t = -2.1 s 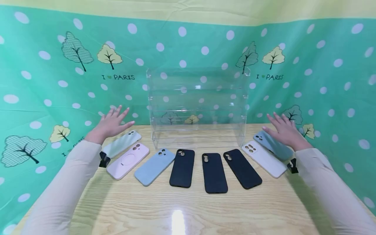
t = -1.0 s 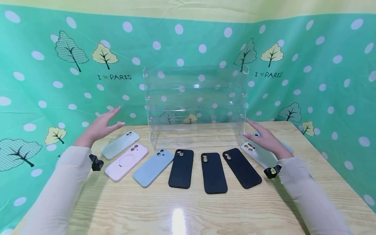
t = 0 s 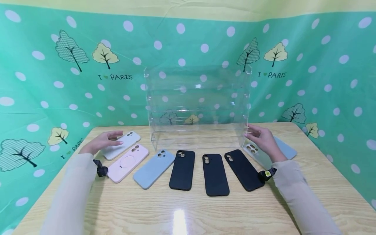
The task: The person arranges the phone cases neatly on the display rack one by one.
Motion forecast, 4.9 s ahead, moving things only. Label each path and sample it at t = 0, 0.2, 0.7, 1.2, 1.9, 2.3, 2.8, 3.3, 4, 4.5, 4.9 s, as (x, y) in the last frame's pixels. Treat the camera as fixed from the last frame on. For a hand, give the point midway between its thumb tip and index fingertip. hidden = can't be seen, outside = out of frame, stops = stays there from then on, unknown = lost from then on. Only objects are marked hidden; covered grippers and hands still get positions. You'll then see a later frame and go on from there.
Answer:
white phone case: (121, 146) (121, 146) (121, 145) (122, 145) (122, 145) (119, 145) (118, 130) (132, 95) (180, 68) (186, 37) (198, 39)
left hand: (119, 139) (118, 139) (117, 142) (118, 143) (121, 137) (117, 136) (111, 121) (120, 89) (167, 61) (176, 36) (187, 37)

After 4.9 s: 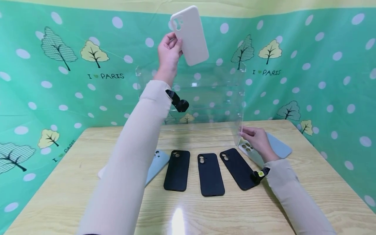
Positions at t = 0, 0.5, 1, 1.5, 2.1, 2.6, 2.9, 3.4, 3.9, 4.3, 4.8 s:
white phone case: (190, 36) (204, 47) (215, 54) (214, 59) (208, 61) stops
pink phone case with ring: (102, 173) (102, 173) (102, 173) (102, 173) (102, 173) (102, 173) (102, 173) (102, 173) (102, 173) (102, 173) (119, 166)
left hand: (180, 34) (193, 42) (206, 48) (206, 48) (197, 52) (191, 50) (178, 57) (149, 99) (131, 135) (122, 149) (124, 153)

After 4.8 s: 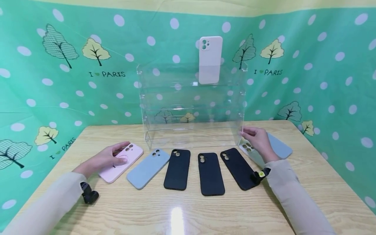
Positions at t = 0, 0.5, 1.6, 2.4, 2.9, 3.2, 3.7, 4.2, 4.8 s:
pink phone case with ring: (120, 163) (120, 163) (118, 162) (125, 130) (128, 78) (137, 54) (148, 34) (155, 41) (163, 56)
left hand: (125, 152) (126, 153) (119, 144) (118, 113) (108, 58) (114, 31) (124, 14) (135, 22) (148, 34)

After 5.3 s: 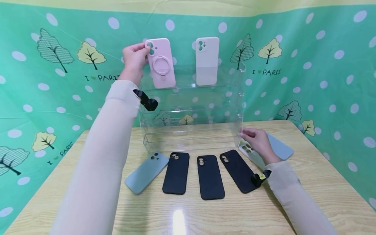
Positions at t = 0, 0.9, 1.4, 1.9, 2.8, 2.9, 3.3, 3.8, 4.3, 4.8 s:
light blue phone case: (147, 173) (147, 173) (147, 173) (147, 173) (148, 173) (148, 173) (148, 173) (148, 173) (143, 178) (142, 163)
left hand: (147, 42) (134, 58) (142, 102) (151, 148) (151, 161) (151, 161) (153, 163) (153, 162) (146, 157) (140, 145)

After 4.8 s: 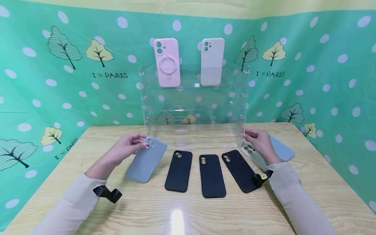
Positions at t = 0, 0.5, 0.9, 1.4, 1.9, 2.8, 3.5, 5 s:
light blue phone case: (146, 159) (150, 127) (155, 102) (158, 76) (163, 68) (165, 75) (167, 83) (169, 89)
left hand: (144, 142) (139, 110) (143, 84) (145, 55) (149, 48) (151, 57) (153, 67) (151, 79)

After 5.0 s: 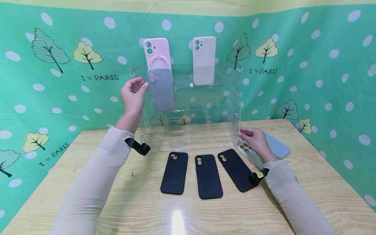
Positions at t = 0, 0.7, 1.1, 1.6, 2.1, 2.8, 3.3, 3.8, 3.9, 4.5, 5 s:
black phone case: (175, 173) (175, 173) (175, 173) (175, 173) (174, 173) (176, 175) (178, 177) (177, 176) (176, 174) (183, 145) (186, 102)
left hand: (142, 80) (155, 118) (166, 145) (171, 156) (171, 158) (175, 160) (177, 156) (172, 153) (171, 151) (174, 123) (171, 80)

